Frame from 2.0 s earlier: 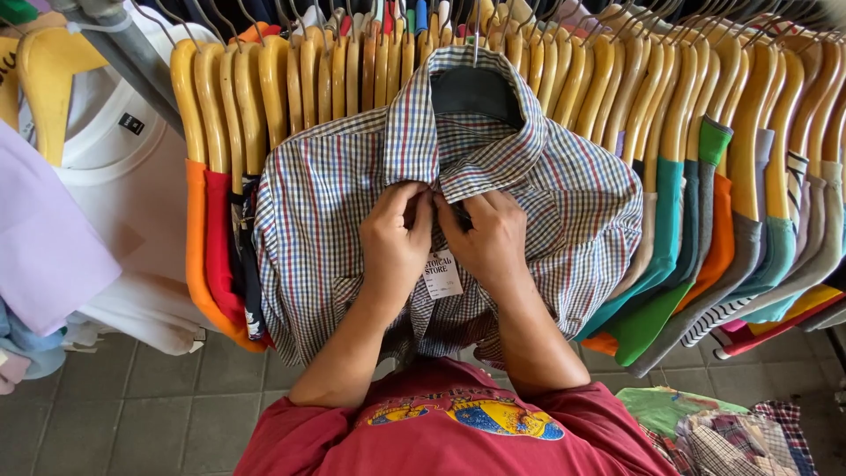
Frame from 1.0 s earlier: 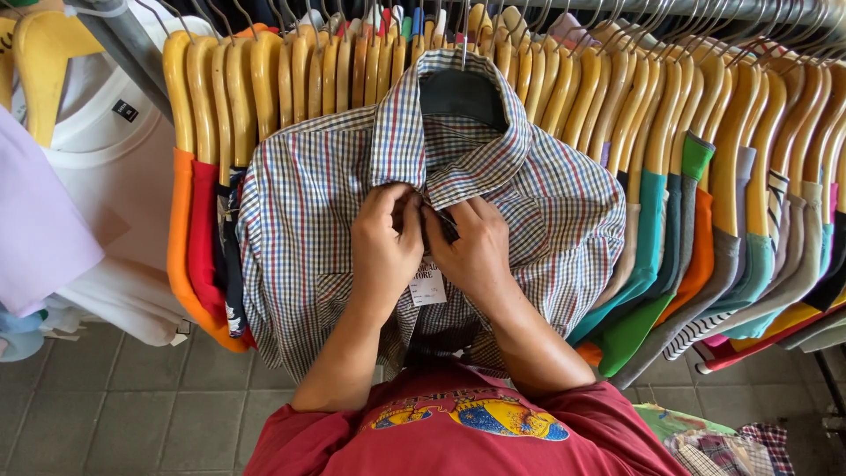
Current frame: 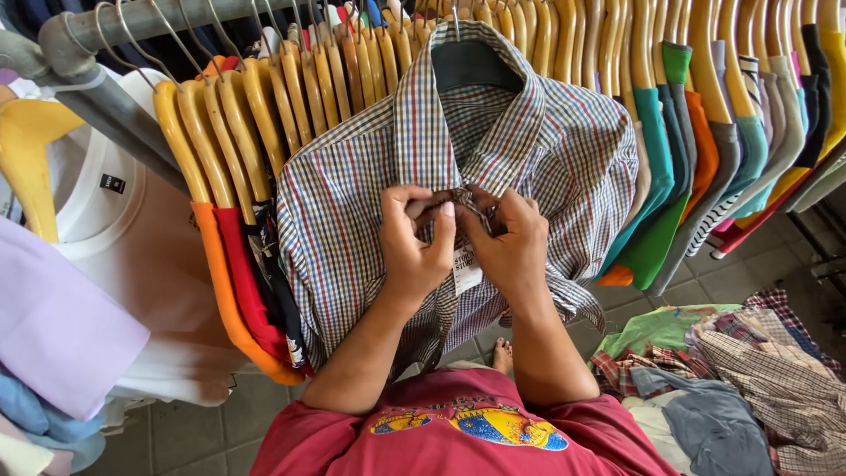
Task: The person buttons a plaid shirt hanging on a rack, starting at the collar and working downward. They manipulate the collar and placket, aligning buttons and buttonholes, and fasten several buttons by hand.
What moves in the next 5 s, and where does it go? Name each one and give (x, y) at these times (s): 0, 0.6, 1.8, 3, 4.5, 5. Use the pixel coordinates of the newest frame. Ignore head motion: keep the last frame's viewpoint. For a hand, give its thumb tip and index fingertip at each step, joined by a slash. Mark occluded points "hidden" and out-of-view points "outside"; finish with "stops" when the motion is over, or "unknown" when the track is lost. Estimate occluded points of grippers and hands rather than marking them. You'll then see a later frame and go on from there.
plaid button-up shirt: (452, 198) (452, 198) (461, 222) (452, 208) (470, 217) (462, 212)
left hand: (445, 209)/(426, 195) (460, 230)/(442, 199) (489, 262)/(450, 249) (448, 250)/(447, 252) (473, 251)/(462, 237) (464, 245)/(457, 243)
right hand: (457, 210)/(478, 205) (479, 234)/(486, 228) (530, 252)/(520, 225) (477, 243)/(490, 246) (488, 244)/(486, 233) (478, 240)/(480, 233)

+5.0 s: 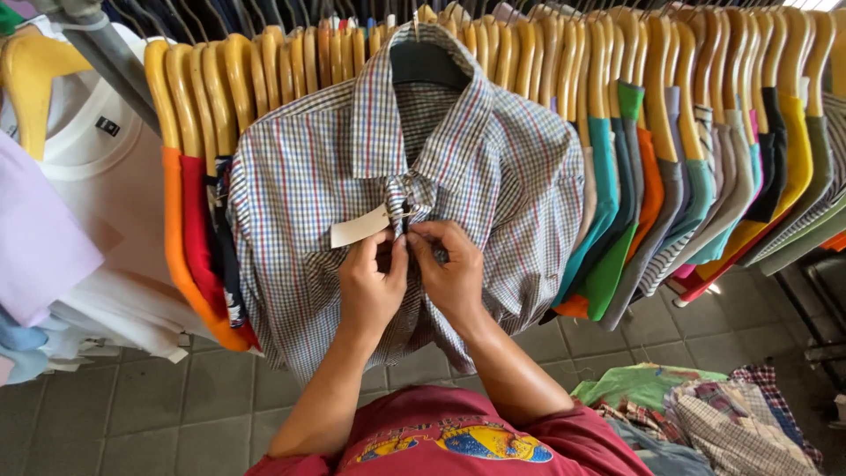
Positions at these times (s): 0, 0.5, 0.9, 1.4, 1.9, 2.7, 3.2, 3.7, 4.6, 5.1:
plaid button-up shirt: (403, 205) (400, 198) (398, 199) (398, 199) (400, 201) (394, 206) (398, 207) (410, 209) (423, 241) (420, 238)
left hand: (402, 237)/(396, 234) (391, 239)/(390, 233) (387, 246)/(386, 240) (391, 246)/(401, 236) (397, 242)/(390, 234) (388, 234)/(395, 239) (400, 273)/(388, 264) (406, 277)/(399, 261) (416, 301)/(411, 295) (420, 305)/(422, 305)
right hand: (412, 233)/(414, 227) (406, 236)/(405, 228) (402, 242)/(404, 240) (405, 244)/(404, 241) (405, 235)/(402, 238) (403, 244)/(400, 246) (396, 285)/(401, 261) (416, 280)/(414, 261) (465, 290)/(469, 280) (442, 304)/(444, 298)

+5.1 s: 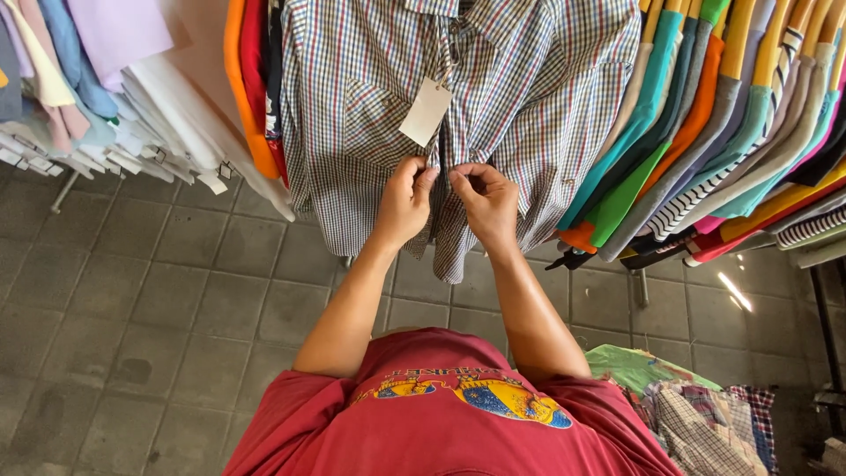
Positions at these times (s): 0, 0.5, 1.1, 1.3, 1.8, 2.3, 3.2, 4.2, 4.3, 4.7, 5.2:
plaid button-up shirt: (449, 103) (446, 86) (424, 90) (422, 91) (417, 89) (427, 92) (453, 100) (448, 102) (448, 101) (451, 102) (453, 90)
left hand: (432, 168)/(434, 171) (424, 165)/(420, 165) (409, 167)/(415, 162) (406, 169)/(412, 163) (396, 187)/(412, 157) (415, 190)/(434, 155) (438, 174)/(438, 166) (441, 194)/(432, 174) (444, 185)/(439, 173) (421, 175)/(419, 170) (391, 143)/(390, 151)
right hand: (453, 175)/(456, 171) (435, 167)/(431, 173) (426, 167)/(426, 169) (427, 170)/(425, 171) (421, 172)/(422, 170) (424, 177)/(429, 171) (446, 190)/(451, 179) (454, 191)/(465, 182) (457, 189)/(469, 182) (463, 220)/(471, 209) (471, 180)/(483, 192)

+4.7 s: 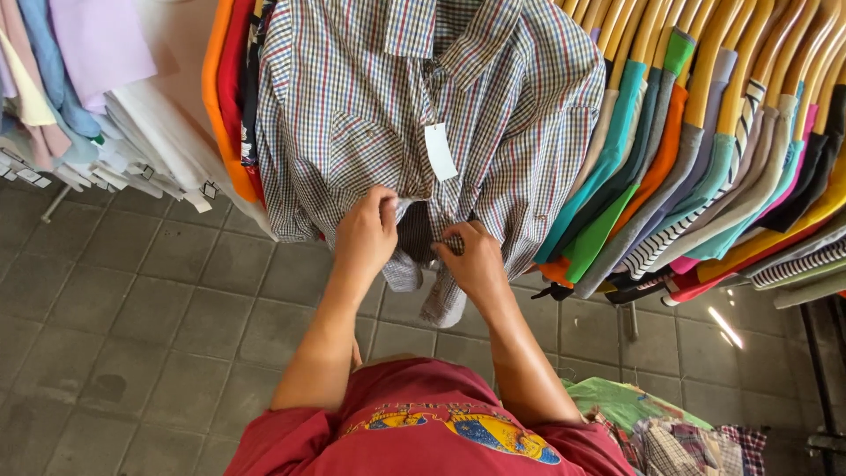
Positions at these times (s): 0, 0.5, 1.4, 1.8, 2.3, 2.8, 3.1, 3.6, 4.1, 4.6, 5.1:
plaid button-up shirt: (426, 132) (423, 122) (381, 88) (393, 86) (416, 89) (428, 95) (425, 88) (419, 83) (402, 90) (397, 96) (404, 97)
left hand: (393, 202)/(392, 197) (358, 171)/(357, 179) (374, 120)/(380, 116) (393, 113)/(399, 113) (428, 113)/(437, 109) (427, 117)/(436, 110) (421, 120)/(437, 111) (404, 113)/(407, 103) (405, 125)/(400, 119) (393, 124)/(395, 122) (370, 129)/(374, 127)
right hand: (438, 247)/(446, 237) (443, 209)/(453, 222) (412, 154)/(434, 143) (420, 133)/(428, 129) (448, 117)/(452, 116) (448, 118)/(452, 112) (448, 118)/(449, 108) (423, 121)/(424, 112) (413, 134)/(415, 128) (412, 130)/(410, 130) (384, 131)/(391, 130)

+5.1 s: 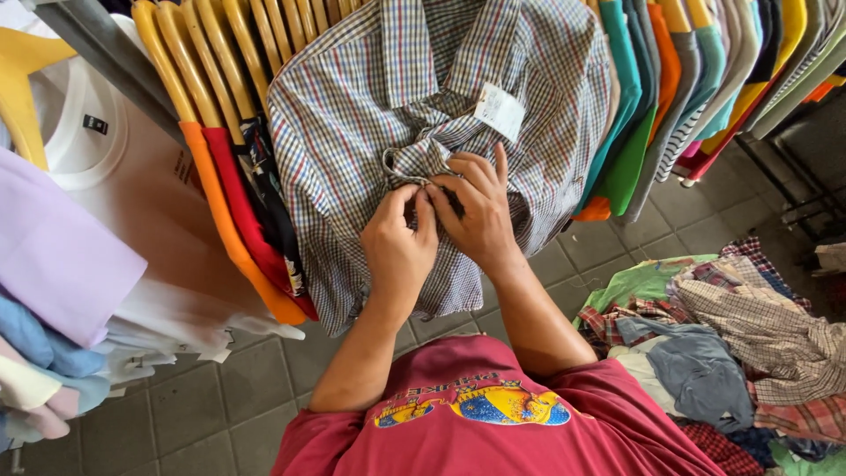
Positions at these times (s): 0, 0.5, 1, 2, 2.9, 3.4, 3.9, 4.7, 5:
plaid button-up shirt: (434, 145) (454, 145) (472, 148) (486, 150) (485, 144) (478, 138) (452, 140) (425, 152) (416, 161)
left hand: (420, 193)/(419, 189) (492, 175)/(488, 170) (499, 185)/(493, 180) (497, 212)/(489, 199) (530, 187)/(524, 200) (561, 141)/(547, 151) (461, 185)/(475, 175) (468, 229)/(497, 208) (457, 211)/(434, 176)
right hand: (428, 187)/(433, 182) (495, 167)/(494, 170) (510, 170)/(505, 174) (529, 147)/(519, 142) (543, 136)/(539, 133) (532, 174)/(547, 161) (503, 175)/(496, 192) (494, 212)/(516, 187) (541, 203)/(539, 213)

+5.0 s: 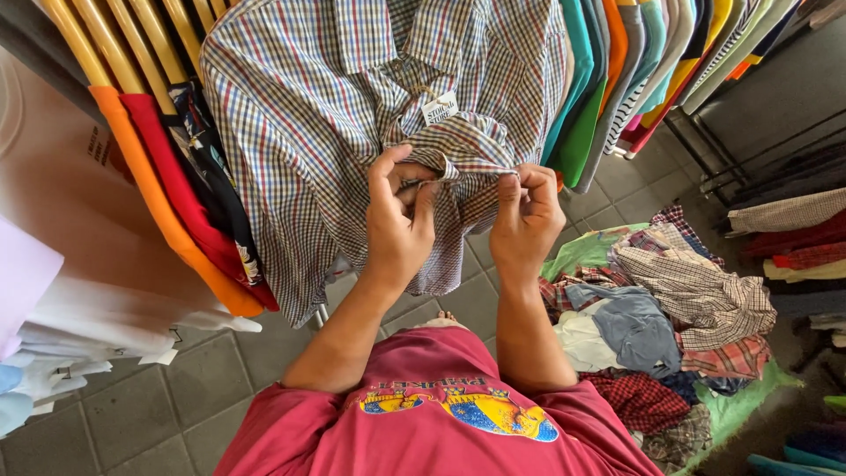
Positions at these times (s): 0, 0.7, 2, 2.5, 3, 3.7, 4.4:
plaid button-up shirt: (383, 132) (386, 146) (428, 113) (447, 107) (459, 108) (457, 119) (449, 117)
left hand: (428, 185)/(404, 147) (389, 208)/(383, 202) (439, 179)/(415, 159) (465, 187)/(449, 164) (473, 189)/(473, 166) (514, 189)/(516, 160) (494, 171)/(493, 155)
right hand: (512, 174)/(510, 184) (423, 214)/(427, 207) (453, 168)/(459, 167) (464, 168)/(471, 163) (468, 180)/(471, 180) (473, 196)/(472, 201) (467, 166)/(463, 176)

